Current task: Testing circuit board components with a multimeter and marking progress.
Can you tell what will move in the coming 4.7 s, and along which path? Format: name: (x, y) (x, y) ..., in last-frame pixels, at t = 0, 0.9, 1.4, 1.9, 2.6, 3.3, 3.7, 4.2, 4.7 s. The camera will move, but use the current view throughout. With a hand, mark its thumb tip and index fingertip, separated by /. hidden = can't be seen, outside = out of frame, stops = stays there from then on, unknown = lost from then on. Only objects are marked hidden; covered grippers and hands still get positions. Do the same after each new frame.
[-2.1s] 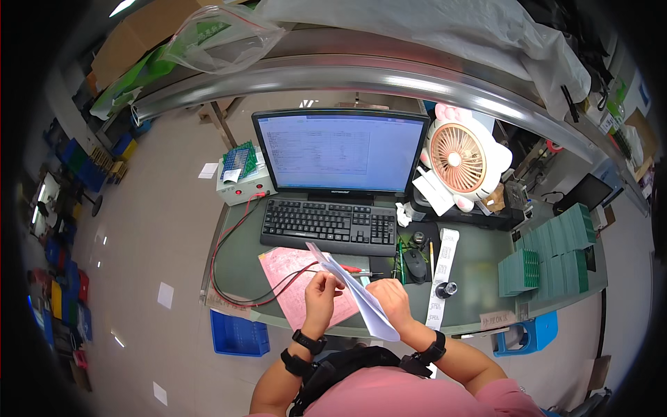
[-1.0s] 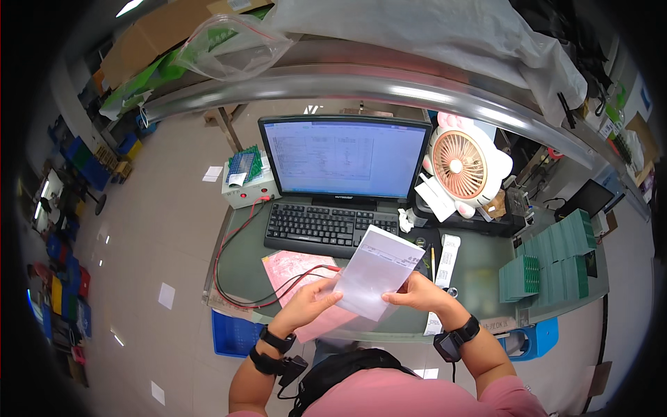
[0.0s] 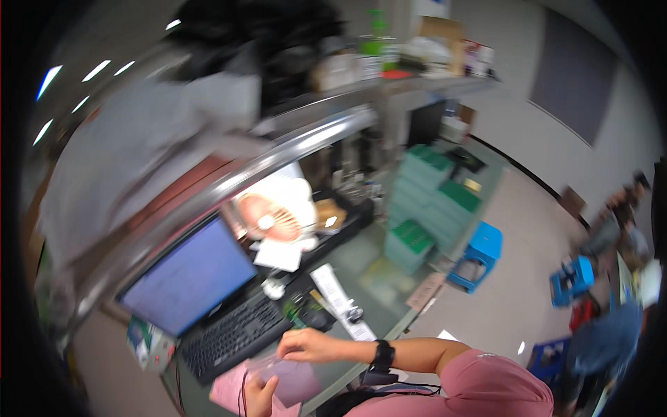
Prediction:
clear plastic bag with white papers: (287, 382) hidden hidden hidden (354, 344) (336, 344) (329, 364) (336, 379) (337, 376)
pink plastic pouch: (238, 390) hidden hidden hidden hidden (265, 399) (262, 392) (274, 405) (324, 407)
left hand: (271, 379)/(273, 376) (349, 339)/(346, 338) (355, 344)/(354, 342) (350, 348)/(345, 347) (308, 341)/(307, 347) (313, 416)/(302, 406) (293, 397)/(291, 404) (278, 404)/(282, 410) (308, 407)/(311, 405)
right hand: (288, 359)/(282, 355) (370, 341)/(373, 337) (358, 346)/(363, 343) (356, 348)/(360, 347) (362, 346)/(361, 340) (340, 333)/(337, 332) (331, 355)/(330, 354) (330, 371)/(331, 370) (324, 369)/(326, 371)

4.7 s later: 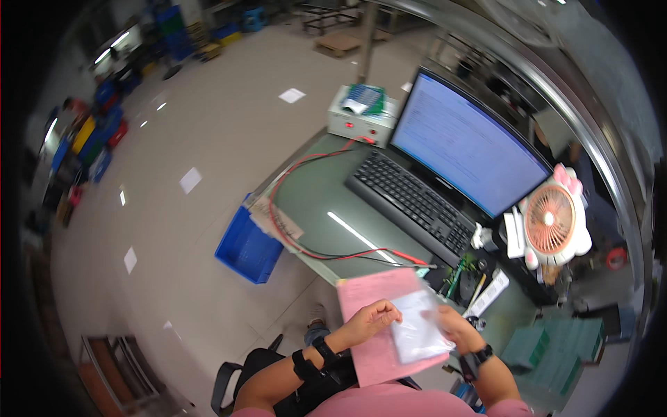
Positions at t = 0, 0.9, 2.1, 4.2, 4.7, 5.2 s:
clear plastic bag with white papers: (419, 327) (215, 265) (89, 301) hidden hidden hidden
pink plastic pouch: (386, 327) (191, 267) (87, 297) (80, 220) (57, 255) (63, 251)
left hand: (395, 317)/(395, 318) (162, 300)/(175, 282) (82, 322)/(87, 314) (59, 288)/(62, 288) (56, 293)/(59, 294) (53, 310)/(55, 311)
right hand: (427, 314)/(421, 315) (235, 245)/(235, 215) (80, 295)/(81, 295) (77, 217)/(79, 216) (54, 254)/(55, 252) (63, 254)/(64, 253)

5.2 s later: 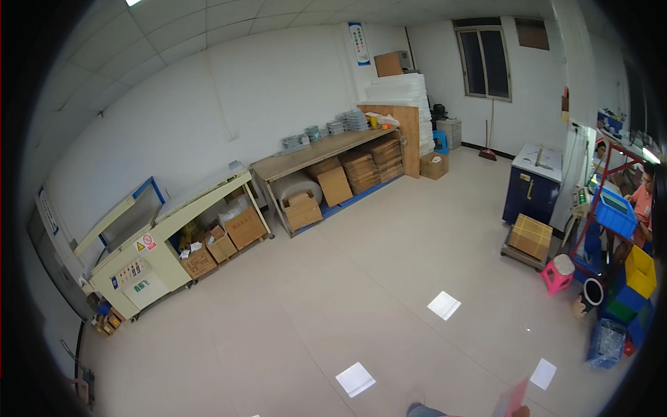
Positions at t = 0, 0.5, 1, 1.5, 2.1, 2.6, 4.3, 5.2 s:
pink plastic pouch: (513, 399) (433, 293) (425, 256) (390, 206) (311, 155) (304, 161) hidden hidden
left hand: outside (337, 352)/(339, 355) (313, 269)/(316, 275) (318, 223)/(319, 228) (314, 198)/(316, 203) unknown
right hand: (509, 408)/(510, 407) (430, 279)/(435, 280) (424, 262)/(429, 263) (384, 203)/(387, 205) (315, 149)/(314, 151) (312, 152)/(312, 149) (334, 298)/(335, 303) (331, 364)/(330, 363)

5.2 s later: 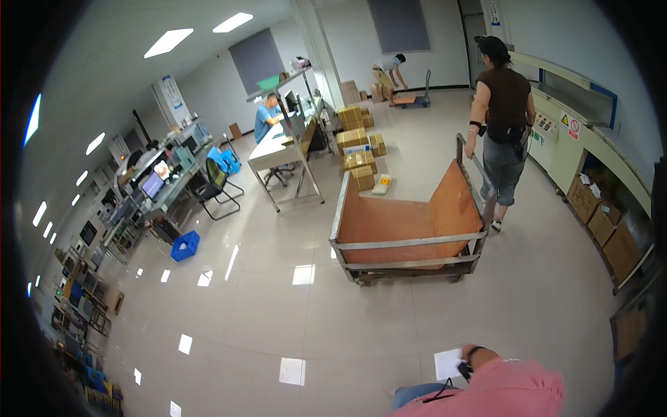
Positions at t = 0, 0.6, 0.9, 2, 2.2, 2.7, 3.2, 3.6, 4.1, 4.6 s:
left hand: outside (253, 416)/outside (196, 325)/(200, 329) (162, 251)/(164, 254) (165, 261)/(167, 265) (167, 236)/(168, 238) (171, 217)/(172, 220) (167, 217)/(167, 220) (168, 193)/(169, 195) (172, 199)/(173, 201)
right hand: (461, 359)/(464, 357) (312, 308)/(317, 310) (317, 301)/(320, 302) (210, 239)/(215, 241) (208, 231)/(214, 234) (199, 217)/(205, 219) (192, 198)/(195, 200) (185, 191)/(187, 192) (179, 182)/(178, 181) (178, 183)/(176, 181)

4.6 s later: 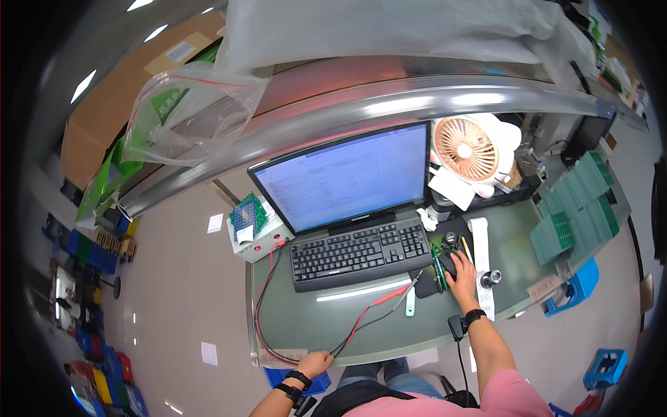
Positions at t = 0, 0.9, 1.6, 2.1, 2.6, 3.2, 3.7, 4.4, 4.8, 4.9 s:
black armchair with blue cloth: outside outside outside outside outside outside (478, 416) (444, 382) (441, 387) (441, 387)
left hand: (332, 357)/(328, 359) (333, 354)/(328, 358) (332, 355)/(326, 360) (327, 368)/(316, 377) unknown
right hand: (449, 274)/(454, 255) (452, 275)/(453, 260) (452, 275)/(452, 260) (484, 332)/(495, 318) (476, 411)/(492, 405) (489, 415)/(500, 416) (493, 415)/(502, 414) (454, 382)/(459, 382) (446, 361)/(452, 358) (444, 358)/(448, 357)

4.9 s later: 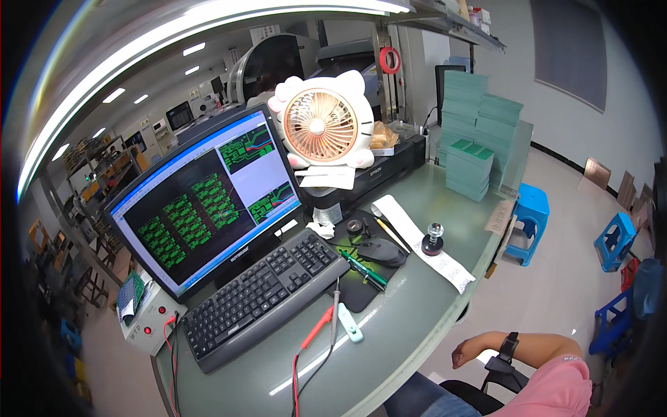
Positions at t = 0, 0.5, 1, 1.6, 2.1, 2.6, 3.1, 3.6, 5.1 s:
red and black test probes: (325, 323) (325, 323) (326, 314) (300, 347) (323, 387) outside outside (184, 416) hidden
right hand: (454, 369)/(458, 366) (440, 382)/(413, 371) (344, 316)/(322, 308) (313, 357)/(318, 342) (316, 396)/(310, 384) outside/(301, 415) (294, 392)/(290, 384) (409, 286)/(403, 289) (462, 247)/(457, 248)

